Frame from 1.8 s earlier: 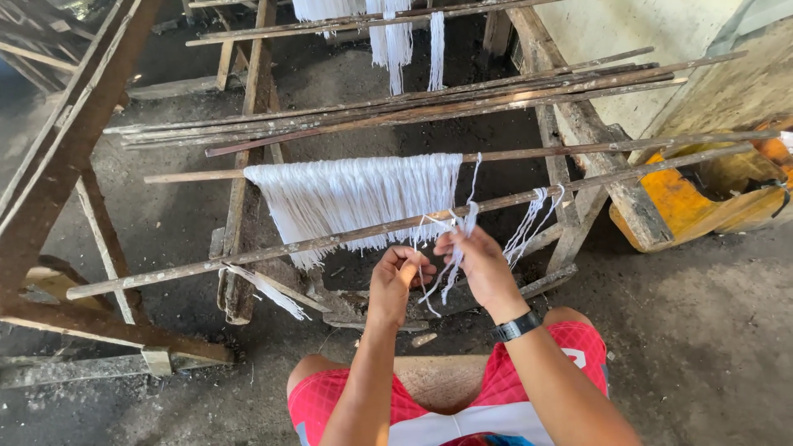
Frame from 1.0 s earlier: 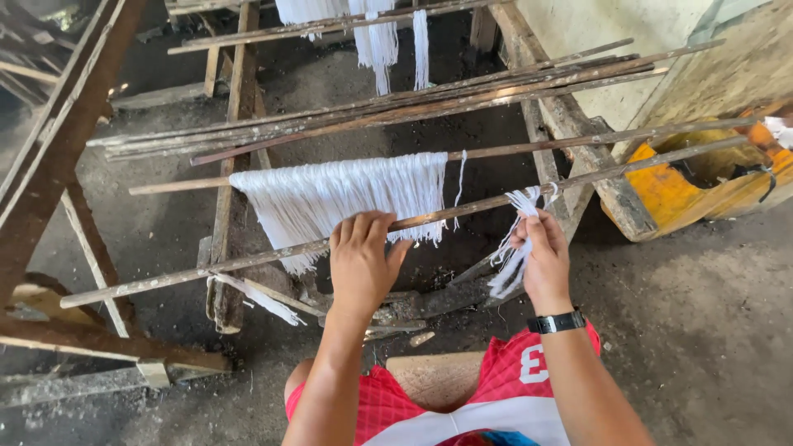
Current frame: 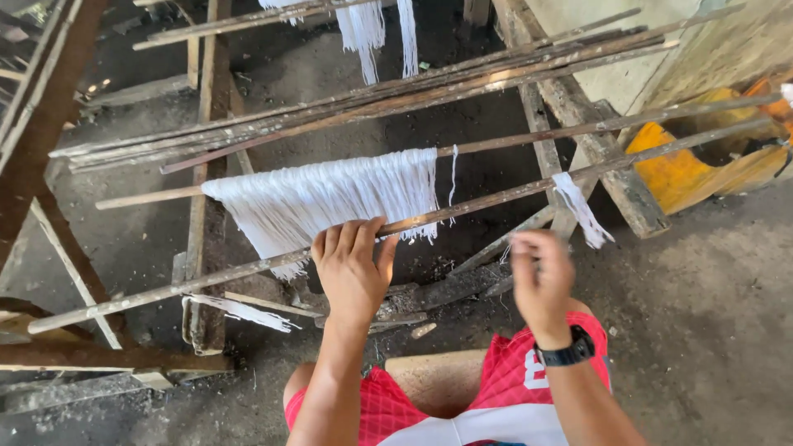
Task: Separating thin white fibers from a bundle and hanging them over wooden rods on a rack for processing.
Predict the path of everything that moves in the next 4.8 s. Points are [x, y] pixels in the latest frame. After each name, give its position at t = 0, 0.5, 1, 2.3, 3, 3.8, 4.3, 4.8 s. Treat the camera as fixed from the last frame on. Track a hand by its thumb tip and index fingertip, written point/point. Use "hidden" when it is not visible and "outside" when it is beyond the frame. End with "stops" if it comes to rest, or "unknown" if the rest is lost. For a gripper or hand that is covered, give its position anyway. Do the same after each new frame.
small bunch of white fiber strands: hidden hidden [460, 200] [472, 187] [470, 185] stops
left hand: [397, 234]/[382, 221] [445, 242]/[449, 240] [442, 178]/[439, 177] [436, 181]/[431, 187] [439, 185]/[438, 189] [440, 187]/[437, 183] [442, 194]/[443, 194] [441, 195]/[440, 193]
right hand: [519, 241]/[516, 231] [436, 175]/[439, 171] [450, 185]/[452, 181] [460, 169]/[460, 171] [440, 173]/[444, 174] [445, 183]/[444, 174] [448, 183]/[450, 179] [447, 187]/[452, 185]

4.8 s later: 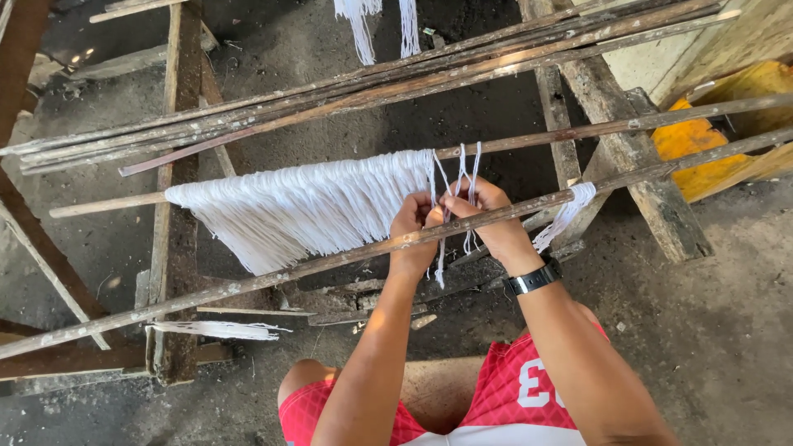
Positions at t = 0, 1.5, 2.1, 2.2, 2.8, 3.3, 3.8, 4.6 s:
left hand: [437, 206]/[437, 203] [450, 225]/[446, 236] [457, 246]/[449, 255] [453, 242]/[450, 255] [438, 254]/[442, 270] [436, 249]/[434, 247] [439, 253]/[439, 256] [448, 232]/[437, 241]
right hand: [445, 199]/[450, 196] [445, 226]/[436, 210] [433, 217]/[433, 217] [431, 216]/[429, 217] [435, 229]/[437, 242] [441, 228]/[441, 232] [438, 232]/[439, 235] [463, 228]/[450, 238]

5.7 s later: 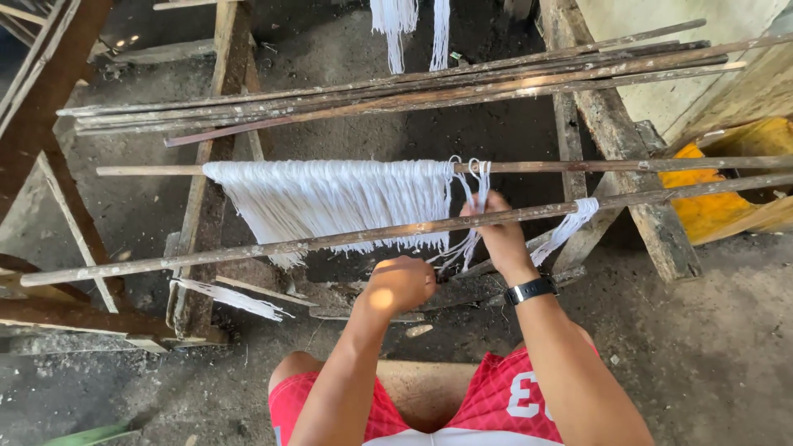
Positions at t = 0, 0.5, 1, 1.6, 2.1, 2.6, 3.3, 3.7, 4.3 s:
small bunch of white fiber strands: [475, 211] [497, 199] [487, 202] [482, 214] [495, 213] [502, 213] [512, 213] stops
left hand: [429, 281]/[424, 295] [454, 212]/[441, 194] [454, 182]/[465, 194] [458, 218]/[452, 222] [432, 237]/[428, 244] [454, 260]/[455, 270] [516, 198]/[510, 193] [522, 202]/[518, 195] [523, 202]/[516, 195]
right hand: [468, 211]/[471, 201] [495, 197]/[489, 193] [474, 183]/[475, 183] [456, 201]/[457, 200] [480, 223]/[480, 240] [498, 221]/[489, 222] [511, 223]/[514, 212] [518, 219]/[524, 209] [522, 214]/[529, 211]

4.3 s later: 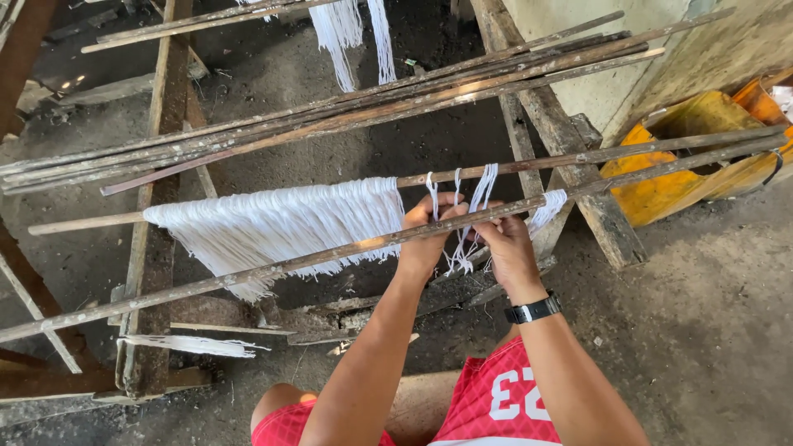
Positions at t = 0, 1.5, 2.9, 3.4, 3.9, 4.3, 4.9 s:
small bunch of white fiber strands: [467, 217] [462, 211] [472, 215] [472, 203] [467, 213] [467, 217] [470, 197]
left hand: [468, 206]/[462, 200] [455, 204]/[451, 209] [430, 247]/[425, 240] [464, 214]/[442, 183] [450, 259]/[448, 249] [449, 263]/[444, 265] [448, 245]/[437, 217]
right hand: [472, 217]/[479, 213] [475, 208]/[471, 201] [471, 222]/[474, 201] [471, 210]/[470, 201] [468, 256]/[459, 250] [467, 263]/[461, 268] [477, 252]/[479, 233]

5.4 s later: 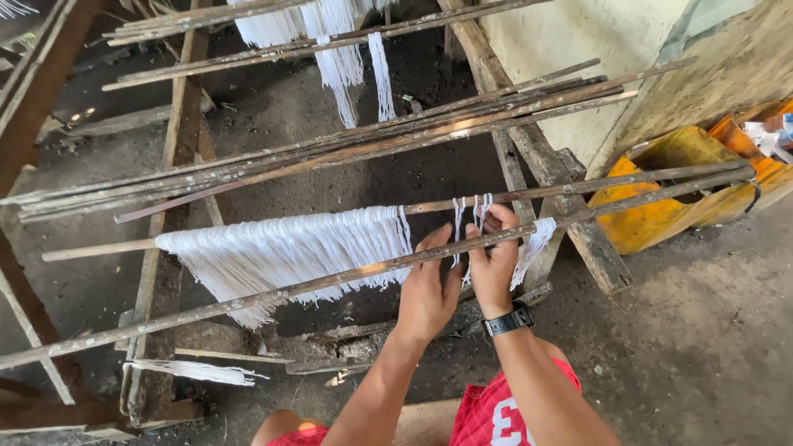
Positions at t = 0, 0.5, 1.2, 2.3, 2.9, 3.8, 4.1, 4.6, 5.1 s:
speckled wooden rod: [399, 263] [399, 263] [399, 263] [399, 263] [399, 263] [411, 261] [459, 235] [463, 248] [459, 248]
brown wooden rod: [419, 208] [419, 208] [427, 182] [415, 174] [404, 173] [410, 201] stops
large bundle of white fibers: [287, 254] [287, 254] [271, 249] [262, 250] [251, 244] [274, 250] stops
small bunch of white fiber strands: [471, 230] [464, 236] [471, 202] [482, 195] [694, 150] [746, 217] [760, 236] [769, 230] [789, 245]
left hand: [455, 266]/[449, 227] [405, 267]/[400, 250] [386, 203]/[384, 189] [379, 194]/[377, 181] [369, 192]/[366, 176] [426, 269]/[421, 249] [414, 256]/[414, 235] [422, 263]/[422, 243] [423, 260]/[419, 243]
right hand: [471, 225]/[491, 206] [488, 263]/[504, 245] [479, 196]/[516, 172] [477, 168]/[481, 168] outside unknown

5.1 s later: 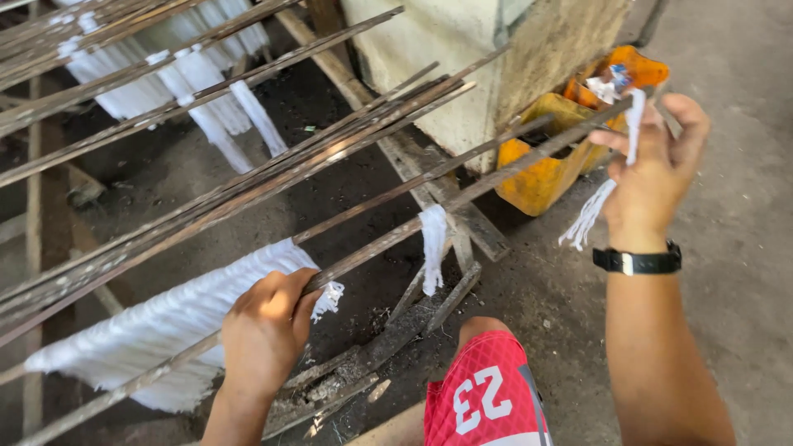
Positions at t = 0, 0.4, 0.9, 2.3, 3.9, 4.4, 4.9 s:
speckled wooden rod: [332, 273] [325, 271] [331, 267] [307, 301] [195, 114] [201, 86] [118, 118]
small bunch of white fibers: [432, 245] [432, 245] [410, 261] [414, 277] [224, 140] stops
small bunch of white fiber strands: [613, 180] [522, 220] [435, 242] [425, 271] [224, 140] stops
left hand: [319, 291]/[309, 276] [329, 282]/[319, 265] [325, 281]/[317, 264] [284, 320]/[268, 320] [176, 127]/[164, 130] [196, 113]/[181, 105] [156, 274]/[140, 265]
right hand: [647, 114]/[655, 102] [501, 192]/[481, 181] [419, 231]/[433, 196] [384, 270]/[390, 267] unknown

